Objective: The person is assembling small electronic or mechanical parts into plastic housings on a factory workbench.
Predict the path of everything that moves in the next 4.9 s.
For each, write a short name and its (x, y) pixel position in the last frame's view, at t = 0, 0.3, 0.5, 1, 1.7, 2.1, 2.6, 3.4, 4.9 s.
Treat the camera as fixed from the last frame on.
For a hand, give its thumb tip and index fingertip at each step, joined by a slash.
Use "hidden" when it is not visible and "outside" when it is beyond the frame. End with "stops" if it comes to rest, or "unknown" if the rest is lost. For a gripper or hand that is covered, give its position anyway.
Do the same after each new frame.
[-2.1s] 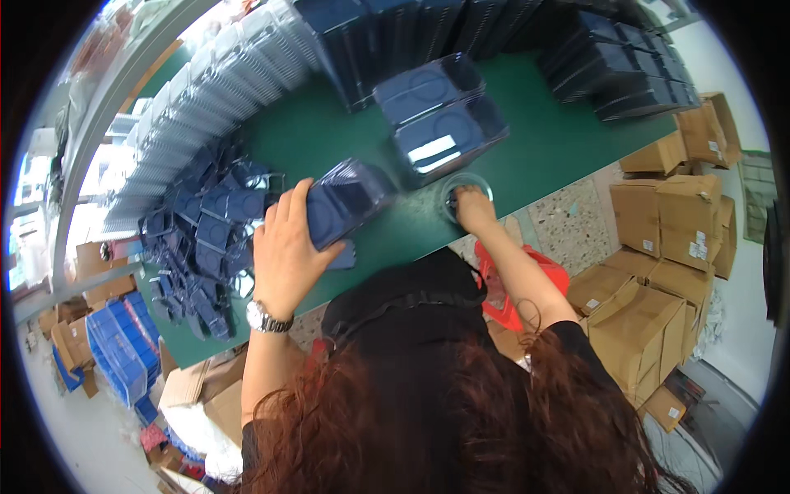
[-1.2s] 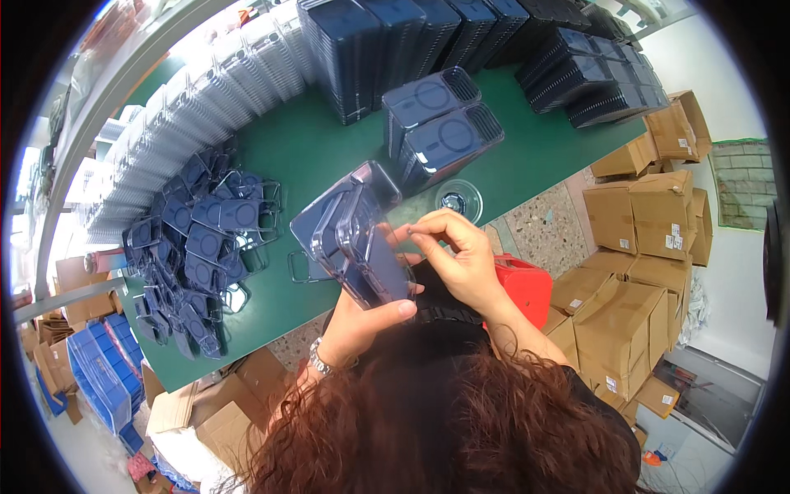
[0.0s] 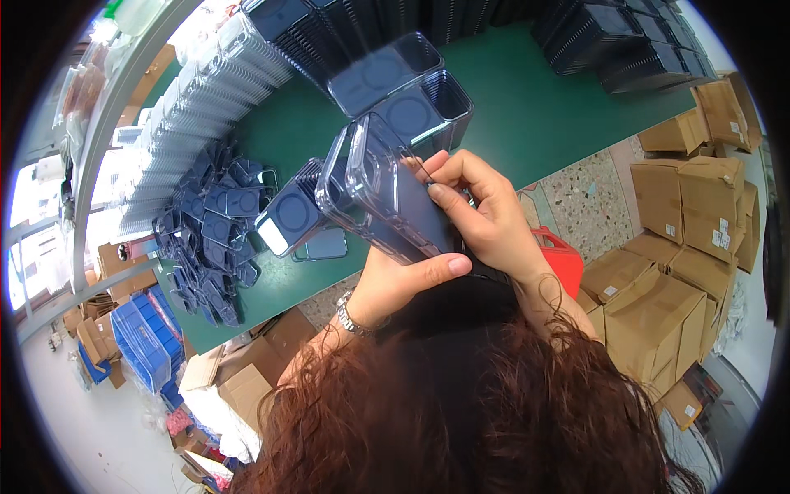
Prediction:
blue phone case with clear rim: (405, 188) (402, 180) (347, 95) (395, 60) (384, 72) (384, 72) (384, 72) (384, 72) hidden
blue phone case with clear rim: (365, 207) (360, 200) (300, 128) (371, 77) (274, 83) (384, 198) (397, 198) (413, 186) (382, 69)
left hand: (468, 265)/(413, 150) (466, 247)/(406, 144) (413, 176)/(353, 95) (374, 101)/(370, 38) (362, 122)/(316, 53) (437, 239)/(413, 166) (456, 245)/(428, 165) (490, 242)/(444, 159) (248, 206)/(205, 195)
right hand: (437, 189)/(435, 188) (429, 178)/(427, 176) (437, 181)/(432, 163) (457, 192)/(454, 186) (453, 190)/(451, 185) (454, 192)/(452, 193) (461, 190)/(465, 185) (447, 195)/(449, 190) (454, 196)/(452, 188)

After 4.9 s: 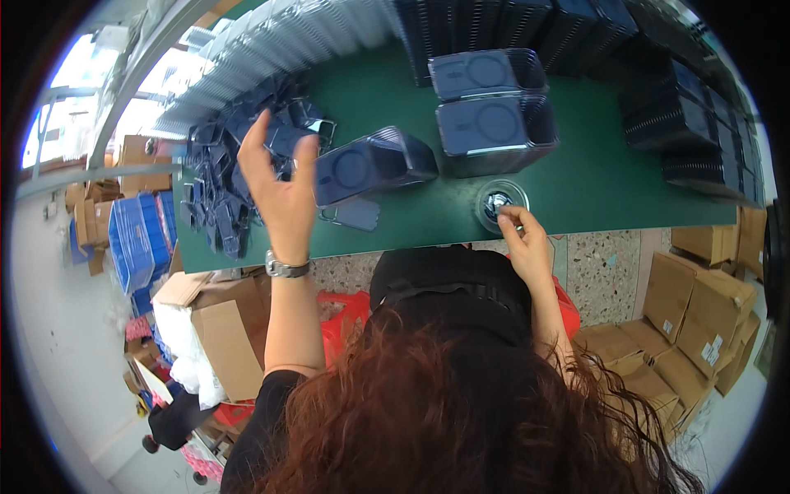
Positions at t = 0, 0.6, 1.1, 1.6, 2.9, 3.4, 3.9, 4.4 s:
small clear bowl of buttons: (501, 206) (497, 202) (459, 235) (425, 234) (362, 229) stops
blue phone case with clear rim: (351, 212) (351, 212) (351, 212) hidden (199, 237) hidden hidden hidden
left hand: (310, 147)/(269, 120) (344, 228)/(341, 215) (347, 230)/(353, 202) unknown
right hand: (501, 216)/(499, 208) (507, 209)/(528, 198) (480, 239)/(482, 229) (448, 236)/(452, 226) (389, 220)/(392, 218) stops

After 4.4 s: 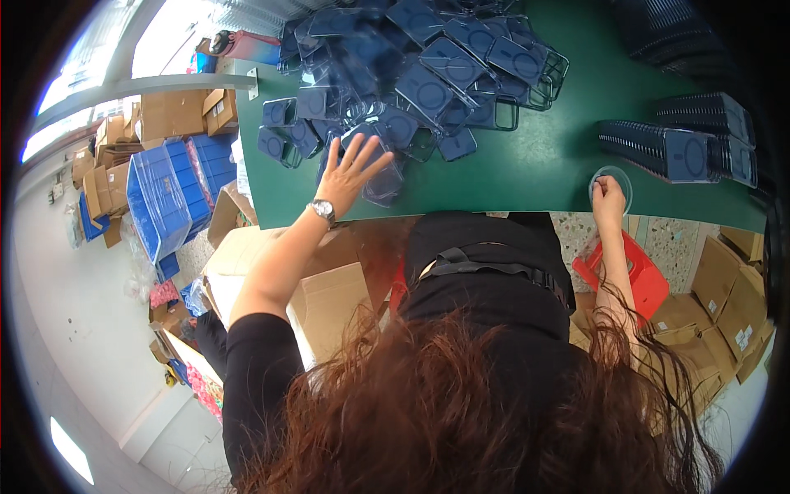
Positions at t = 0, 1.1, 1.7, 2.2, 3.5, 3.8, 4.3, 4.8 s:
small bunch of blue phone cases: (373, 167) (427, 118) (465, 187) (508, 181) (509, 195) (522, 194) (548, 166) (539, 150)
left hand: (355, 175)/(389, 149) (449, 156)/(433, 109) (460, 197)/(486, 165) (512, 207)/(529, 146) (547, 242)/(540, 175) (556, 240)/(551, 183) (539, 191)/(536, 143) (554, 182)/(538, 133)
right hand: (598, 182)/(599, 181) (591, 177)/(595, 174) (613, 182)/(611, 181) (584, 187)/(578, 187) (540, 204)/(546, 201) (547, 204)/(550, 212) (577, 224)/(573, 213) (604, 204)/(601, 176)

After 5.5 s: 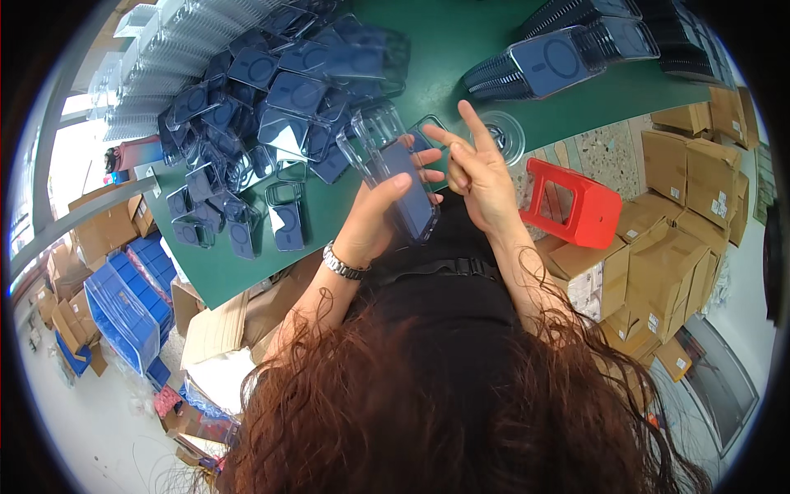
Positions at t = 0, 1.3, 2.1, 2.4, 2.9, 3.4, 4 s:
small bunch of blue phone cases: (393, 173) (386, 187) (414, 182) (419, 145) (420, 147) (417, 170) (397, 183)
left hand: (403, 172)/(415, 138) (430, 219)/(398, 143) (449, 213)/(423, 154) (424, 175)/(397, 132) (411, 175)/(399, 133) (447, 175)/(430, 137) (443, 214)/(416, 137)
right hand: (463, 148)/(456, 106) (423, 187)/(427, 176) (430, 184)/(430, 182) (488, 189)/(480, 179) (493, 188)/(484, 177) (468, 155)/(462, 146) (432, 192)/(437, 188)

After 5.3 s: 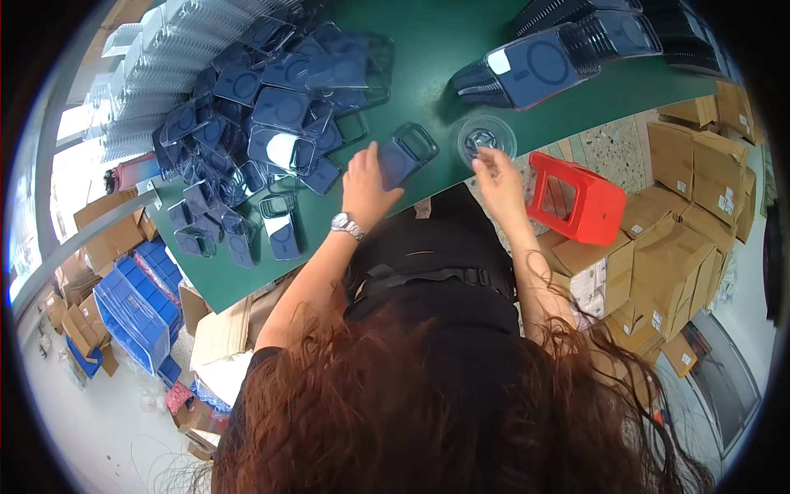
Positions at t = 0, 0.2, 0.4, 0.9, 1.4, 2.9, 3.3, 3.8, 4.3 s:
small bunch of blue phone cases: (405, 154) (410, 151) (399, 160) (393, 165) stops
thick bunch of blue phone cases: hidden hidden hidden (282, 219) (287, 219) (260, 195) (286, 225) (325, 241) (324, 225)
pair of blue phone cases: hidden hidden hidden hidden (327, 135) (289, 148) (319, 234) hidden hidden
left hand: (400, 188)/(375, 142) (400, 183)/(385, 139) (390, 192)/(376, 148) (303, 225)/(261, 220) (304, 234)/(265, 222) (299, 213)/(242, 180) (312, 278)/(317, 200) (333, 286)/(356, 227) (317, 265)/(349, 209)
right hand: (474, 162)/(476, 150) (478, 153)/(482, 144) (471, 152)/(475, 143) (467, 134)/(470, 125) (315, 130)/(323, 145) (262, 148)/(267, 121) (310, 180)/(306, 163) (436, 167)/(427, 159) (472, 144)/(472, 137)

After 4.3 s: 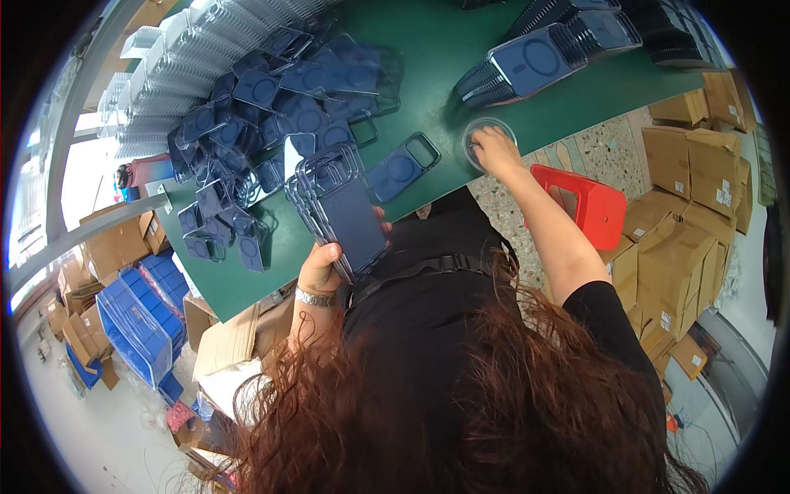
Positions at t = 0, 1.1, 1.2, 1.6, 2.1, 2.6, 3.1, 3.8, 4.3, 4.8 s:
thick bunch of blue phone cases: (342, 210) (354, 188) (350, 187) (364, 182) (383, 178) (401, 161) (404, 166) (362, 162) (343, 180) (355, 183)
left hand: (336, 246)/(365, 199) (377, 234)/(387, 170) (382, 232)/(384, 169) (413, 231)/(399, 178) (426, 222)/(416, 185) (400, 193)/(369, 151) (398, 193)/(381, 154) (395, 182)/(372, 162) (380, 204)/(358, 183) (398, 226)/(385, 164)
right hand: (476, 148)/(476, 141) (407, 167)/(406, 166) (412, 176)/(411, 174) (414, 184)/(414, 178) (421, 177)/(415, 168) (478, 151)/(479, 143) (475, 146)/(471, 141) (474, 145)/(471, 139) (480, 141)/(479, 138) (418, 187)/(417, 185)

